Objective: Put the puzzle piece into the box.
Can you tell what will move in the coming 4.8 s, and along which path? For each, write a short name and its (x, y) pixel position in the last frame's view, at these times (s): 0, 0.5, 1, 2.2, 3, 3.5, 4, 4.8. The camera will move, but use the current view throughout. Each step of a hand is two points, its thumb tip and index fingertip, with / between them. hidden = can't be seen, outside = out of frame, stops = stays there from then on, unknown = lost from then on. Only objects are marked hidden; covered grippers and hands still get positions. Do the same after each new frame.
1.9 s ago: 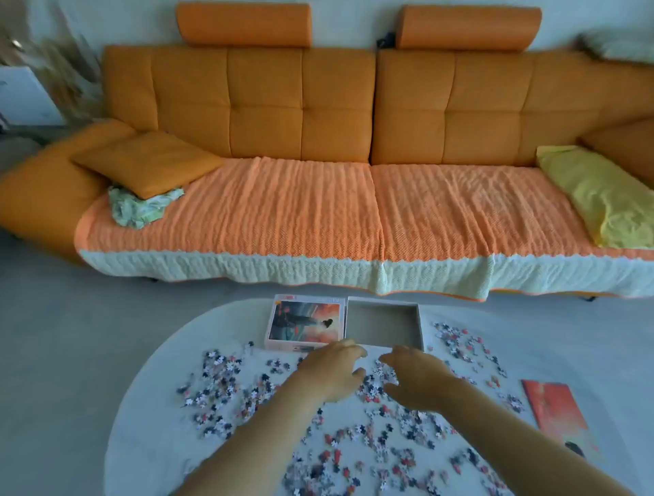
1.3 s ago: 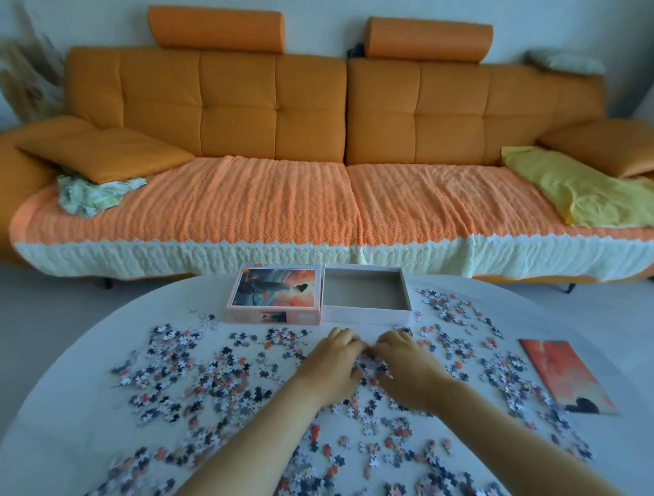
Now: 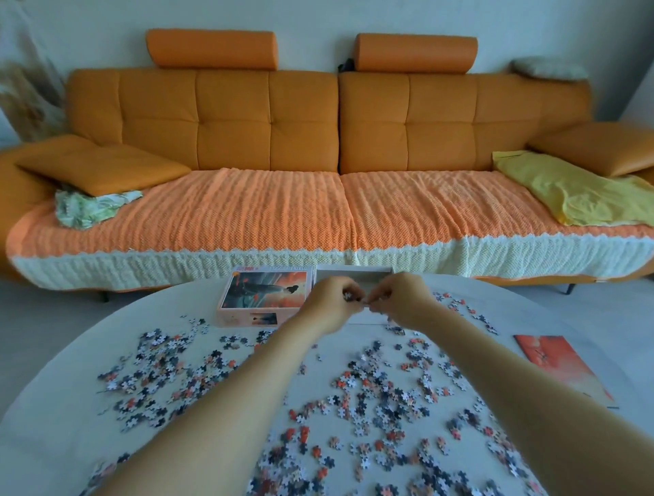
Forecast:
bunch of puzzle pieces: (358, 299) (360, 298) (358, 312) (358, 312) hidden hidden hidden hidden
bunch of puzzle pieces: hidden hidden (369, 361) (357, 419) (357, 355) (361, 360) (361, 360) hidden
bunch of puzzle pieces: hidden hidden hidden hidden hidden hidden (396, 457) (384, 442)
left hand: (364, 301)/(364, 296) (348, 284)/(342, 297) (356, 325)/(361, 316) (356, 437)/(357, 390) (343, 361)/(349, 357) (353, 347)/(358, 341) (393, 429)/(393, 393) (383, 454)/(380, 405)
right hand: (372, 304)/(372, 304) (370, 280)/(360, 284) (385, 318)/(384, 335) (368, 427)/(354, 396) (373, 358)/(367, 360) (374, 345)/(373, 356) (417, 397)/(394, 392) (417, 437)/(384, 406)

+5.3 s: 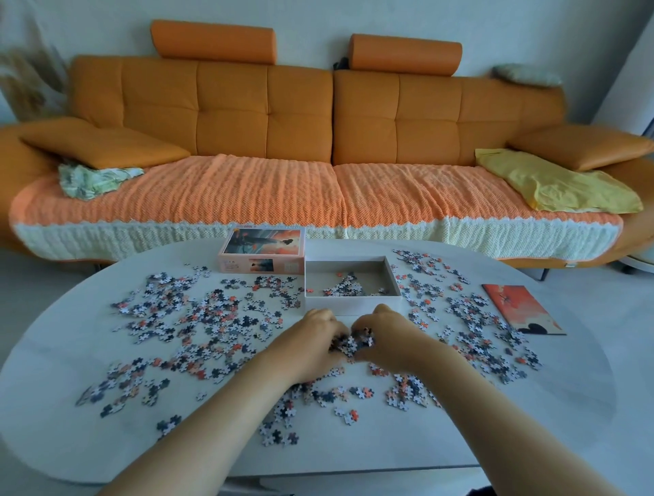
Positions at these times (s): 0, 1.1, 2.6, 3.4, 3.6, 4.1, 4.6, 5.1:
bunch of puzzle pieces: (352, 343) (342, 284) (334, 291) hidden hidden hidden hidden hidden
bunch of puzzle pieces: hidden (324, 352) (324, 352) (303, 349) (303, 345) (325, 277) (333, 289) (333, 289)
left hand: (349, 350)/(353, 325) (334, 281)/(336, 278) (308, 360)/(306, 317) (297, 355)/(301, 335) (297, 352)/(298, 341) (322, 277)/(320, 273) (327, 283)/(329, 281) (300, 325)/(299, 312)
right hand: (351, 355)/(349, 331) (346, 273)/(342, 271) (338, 346)/(324, 325) (312, 349)/(304, 336) (316, 345)/(306, 337) (341, 279)/(337, 275) (344, 279)/(340, 287) (324, 327)/(315, 317)

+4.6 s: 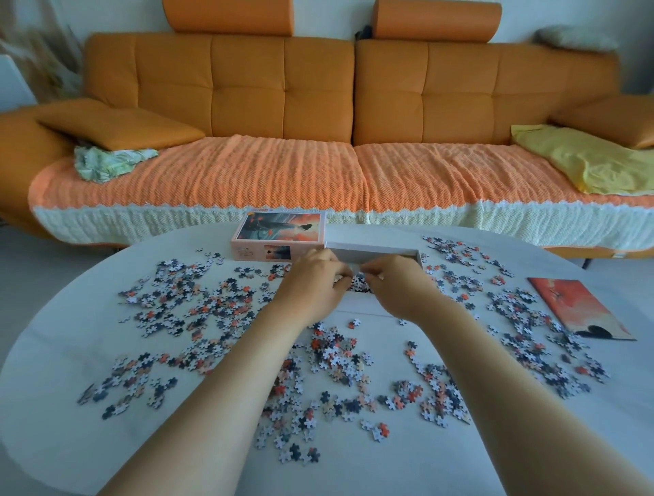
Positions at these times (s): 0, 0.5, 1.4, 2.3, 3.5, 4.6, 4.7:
bunch of puzzle pieces: (337, 352) (337, 352) (325, 348) (327, 290) (357, 284) hidden hidden
bunch of puzzle pieces: hidden hidden hidden (289, 380) (289, 380) (299, 362) (298, 358)
left hand: (351, 274)/(353, 272) (321, 322)/(320, 307) (326, 370)/(322, 310) (329, 299)/(332, 288) (321, 409)/(323, 321) (293, 390)/(289, 331) (295, 382)/(295, 334)
right hand: (370, 270)/(365, 279) (349, 325)/(337, 313) (324, 374)/(335, 326) (337, 299)/(334, 292) (330, 387)/(319, 316) (304, 393)/(318, 330) (299, 379)/(309, 339)

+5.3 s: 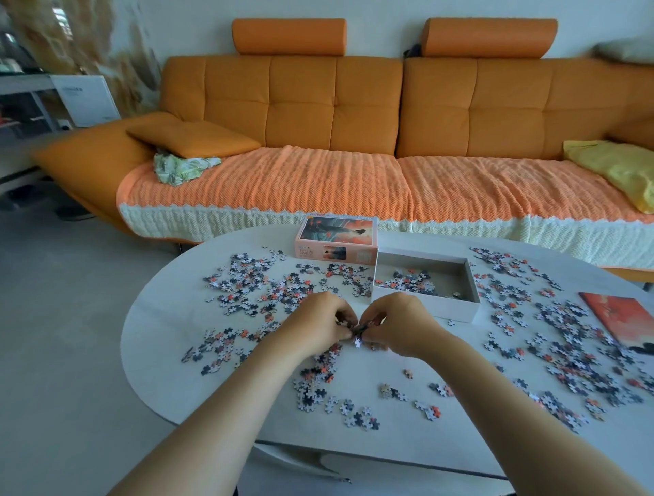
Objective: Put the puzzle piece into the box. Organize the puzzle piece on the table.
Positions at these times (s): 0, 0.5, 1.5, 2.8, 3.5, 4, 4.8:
bunch of puzzle pieces: (358, 329) (411, 262) (418, 275) hidden hidden hidden hidden
bunch of puzzle pieces: hidden hidden hidden (324, 354) (308, 350) (301, 356) (386, 336)
left hand: (351, 332)/(358, 321) (405, 265)/(412, 256) (394, 297)/(399, 285) (327, 298)/(313, 267) (314, 372)/(308, 316) (309, 394)/(289, 323) (380, 354)/(373, 302)
right hand: (366, 334)/(361, 328) (415, 263)/(410, 258) (409, 307)/(392, 290) (345, 309)/(328, 281) (323, 339)/(320, 325) (312, 378)/(311, 330) (391, 356)/(395, 308)

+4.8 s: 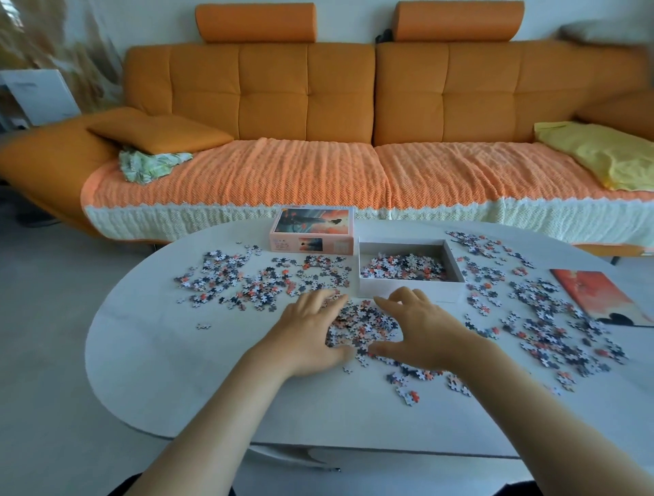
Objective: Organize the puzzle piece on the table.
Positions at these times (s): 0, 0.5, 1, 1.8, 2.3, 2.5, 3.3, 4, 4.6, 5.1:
bunch of puzzle pieces: (361, 325) (365, 312) (389, 258) (402, 261) (402, 261) hidden hidden hidden hidden hidden
bunch of puzzle pieces: hidden hidden (316, 354) (316, 354) (316, 354) (316, 354) (316, 354) (328, 362) (371, 332) (372, 321)
left hand: (357, 344)/(349, 291) (354, 320)/(363, 309) (379, 257)/(384, 248) (380, 268)/(382, 257) (299, 331)/(303, 326) (248, 390)/(249, 346) (227, 414)/(227, 393) (311, 339)/(319, 323) (372, 354)/(362, 301) (362, 329)/(364, 317)
right hand: (368, 344)/(372, 296) (369, 321)/(362, 309) (396, 269)/(390, 264) (400, 260)/(393, 262) (327, 340)/(325, 307) (307, 337)/(309, 308) (263, 384)/(259, 364) (339, 335)/(333, 330) (370, 348)/(371, 300) (369, 326)/(363, 318)

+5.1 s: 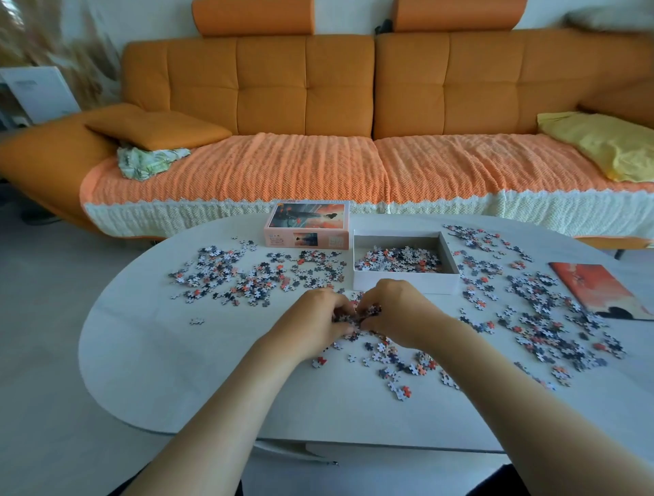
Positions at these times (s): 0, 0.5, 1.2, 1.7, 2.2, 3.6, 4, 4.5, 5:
bunch of puzzle pieces: (357, 316) (384, 246) (392, 252) (392, 252) hidden hidden hidden hidden hidden
bunch of puzzle pieces: hidden (363, 326) (363, 326) (363, 326) (356, 330) (369, 261) (386, 253) stops
left hand: (354, 324)/(356, 312) (370, 257)/(372, 242) (361, 259)/(366, 245) (359, 308)/(363, 295) (340, 348)/(348, 312) (369, 269)/(374, 265) (371, 254)/(379, 244) (362, 266)/(363, 261) (371, 315)/(368, 301)
right hand: (361, 321)/(356, 313) (394, 255)/(389, 250) (397, 249)/(383, 246) (378, 314)/(351, 302) (376, 337)/(368, 310) (376, 275)/(376, 271) (384, 249)/(374, 251) (390, 249)/(380, 253) (402, 309)/(371, 311)

